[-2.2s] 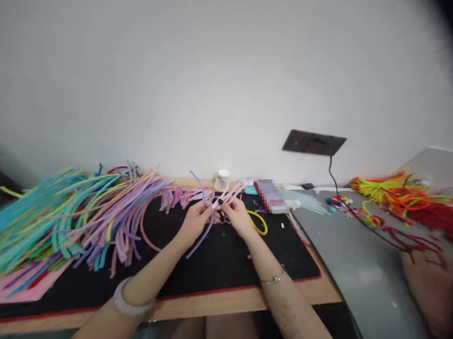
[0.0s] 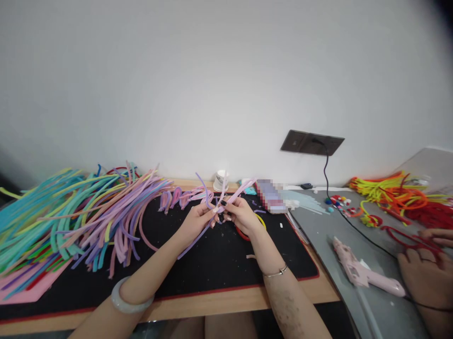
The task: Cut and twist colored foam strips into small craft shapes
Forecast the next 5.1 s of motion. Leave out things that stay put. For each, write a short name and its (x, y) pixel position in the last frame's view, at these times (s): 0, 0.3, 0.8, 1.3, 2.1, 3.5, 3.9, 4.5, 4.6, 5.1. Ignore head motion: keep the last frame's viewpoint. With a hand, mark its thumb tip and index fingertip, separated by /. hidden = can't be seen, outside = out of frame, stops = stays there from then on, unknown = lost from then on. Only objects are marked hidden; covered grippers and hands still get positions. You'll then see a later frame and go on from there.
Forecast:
pink and purple pipe cleaner bundle: (219, 204) (220, 205) (218, 204) (218, 205) (218, 205) (221, 207) (221, 206) (222, 211) (223, 211) (224, 214)
left hand: (219, 210)/(218, 214) (220, 211)/(218, 215) (220, 209)/(217, 214) (220, 212)/(217, 218) (221, 213)/(215, 218) (218, 211)/(213, 214) (218, 208)/(214, 211) (221, 215)/(220, 219) (222, 217)/(221, 221) (222, 219)/(217, 223)
right hand: (223, 204)/(224, 207) (222, 205)/(224, 209) (219, 204)/(217, 203) (221, 205)/(220, 205) (220, 205)/(220, 205) (231, 195)/(233, 207) (232, 193)/(233, 207) (222, 201)/(226, 211) (217, 207)/(223, 217) (224, 203)/(230, 213)

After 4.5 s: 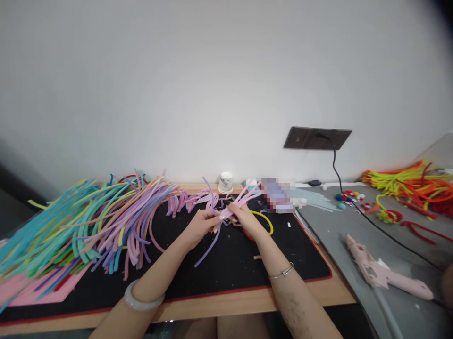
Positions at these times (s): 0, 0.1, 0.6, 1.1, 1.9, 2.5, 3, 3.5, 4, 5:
pink and purple pipe cleaner bundle: (226, 213) (227, 212) (228, 215) (231, 212) (229, 213) (228, 217) (229, 215) (213, 197) (219, 202) (224, 217)
left hand: (225, 216)/(225, 220) (226, 218)/(225, 222) (226, 221)/(222, 224) (224, 218)/(222, 222) (223, 220)/(219, 223) (225, 221)/(222, 226) (224, 220)/(220, 224) (212, 204)/(211, 206) (218, 209)/(214, 213) (220, 222)/(215, 226)
right hand: (226, 203)/(231, 213) (221, 208)/(227, 219) (227, 204)/(234, 214) (238, 195)/(243, 206) (239, 196)/(243, 212) (221, 210)/(230, 218) (234, 194)/(238, 214) (209, 226)/(216, 220) (224, 202)/(228, 217) (225, 206)/(234, 218)

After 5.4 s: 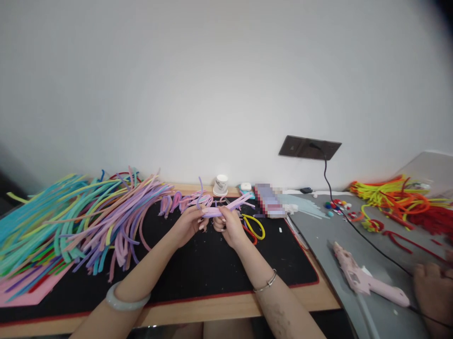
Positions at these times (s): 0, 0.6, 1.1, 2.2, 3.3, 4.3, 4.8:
left hand: (208, 210)/(204, 215) (207, 205)/(218, 202) (210, 207)/(218, 206) (217, 215)/(212, 222) (212, 210)/(212, 218) (207, 208)/(197, 220) (210, 207)/(219, 209)
right hand: (219, 206)/(225, 220) (218, 208)/(219, 222) (216, 209)/(214, 223) (222, 202)/(226, 217) (220, 205)/(223, 216) (217, 209)/(223, 219) (216, 212)/(210, 219)

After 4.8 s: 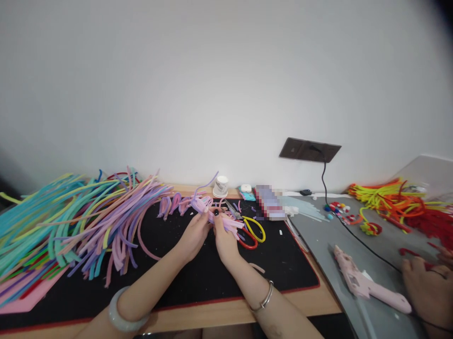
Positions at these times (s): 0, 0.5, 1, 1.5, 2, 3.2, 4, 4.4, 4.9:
pink and purple pipe cleaner bundle: (211, 215) (202, 228) (207, 227) (208, 228) (209, 229) (210, 241) (209, 236) stops
left hand: (212, 209)/(220, 211) (213, 217)/(205, 228) (214, 217)/(210, 229) (216, 219)/(220, 230) (217, 220)/(222, 230) (221, 234)/(213, 243) (219, 229)/(213, 237) stops
right hand: (217, 214)/(210, 221) (235, 205)/(233, 195) (221, 208)/(218, 219) (218, 214)/(223, 226) (218, 212)/(222, 215) (218, 213)/(224, 221) (221, 210)/(224, 220) (218, 214)/(224, 220) (216, 213)/(220, 221)

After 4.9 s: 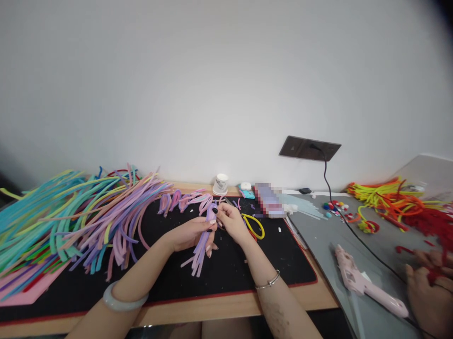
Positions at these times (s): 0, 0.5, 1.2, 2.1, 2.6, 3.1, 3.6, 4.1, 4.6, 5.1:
left hand: (217, 222)/(211, 232) (217, 226)/(210, 235) (217, 227)/(208, 238) (216, 223)/(207, 236) (218, 219)/(213, 228) (223, 231)/(215, 240) (224, 233)/(216, 241) (223, 226)/(218, 236) stops
right hand: (215, 209)/(220, 218) (214, 213)/(219, 220) (215, 220)/(209, 216) (215, 214)/(214, 216) (215, 211)/(219, 216) (210, 219)/(214, 224) (215, 211)/(218, 220) (222, 205)/(226, 215) (215, 211)/(221, 219) (216, 211)/(223, 223)

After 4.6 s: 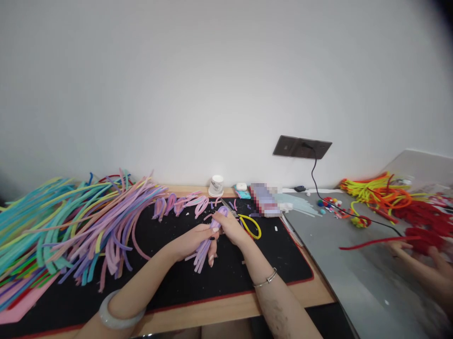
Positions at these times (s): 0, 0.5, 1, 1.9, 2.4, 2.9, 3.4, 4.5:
pink and purple pipe cleaner bundle: (211, 234) (210, 234) (211, 233) (210, 223) (213, 220) (207, 225) (203, 224) (204, 218)
left hand: (221, 228)/(215, 239) (219, 228)/(213, 240) (220, 228)/(215, 240) (219, 221)/(216, 233) (211, 216)/(210, 210) (204, 211)/(202, 220) (209, 218)/(204, 228) (208, 215)/(199, 229)
right hand: (211, 213)/(218, 221) (212, 213)/(220, 225) (209, 216)/(216, 225) (208, 216)/(207, 224) (208, 222)/(212, 228) (205, 228)/(209, 235) (205, 232)/(212, 236) (208, 229)/(210, 234)

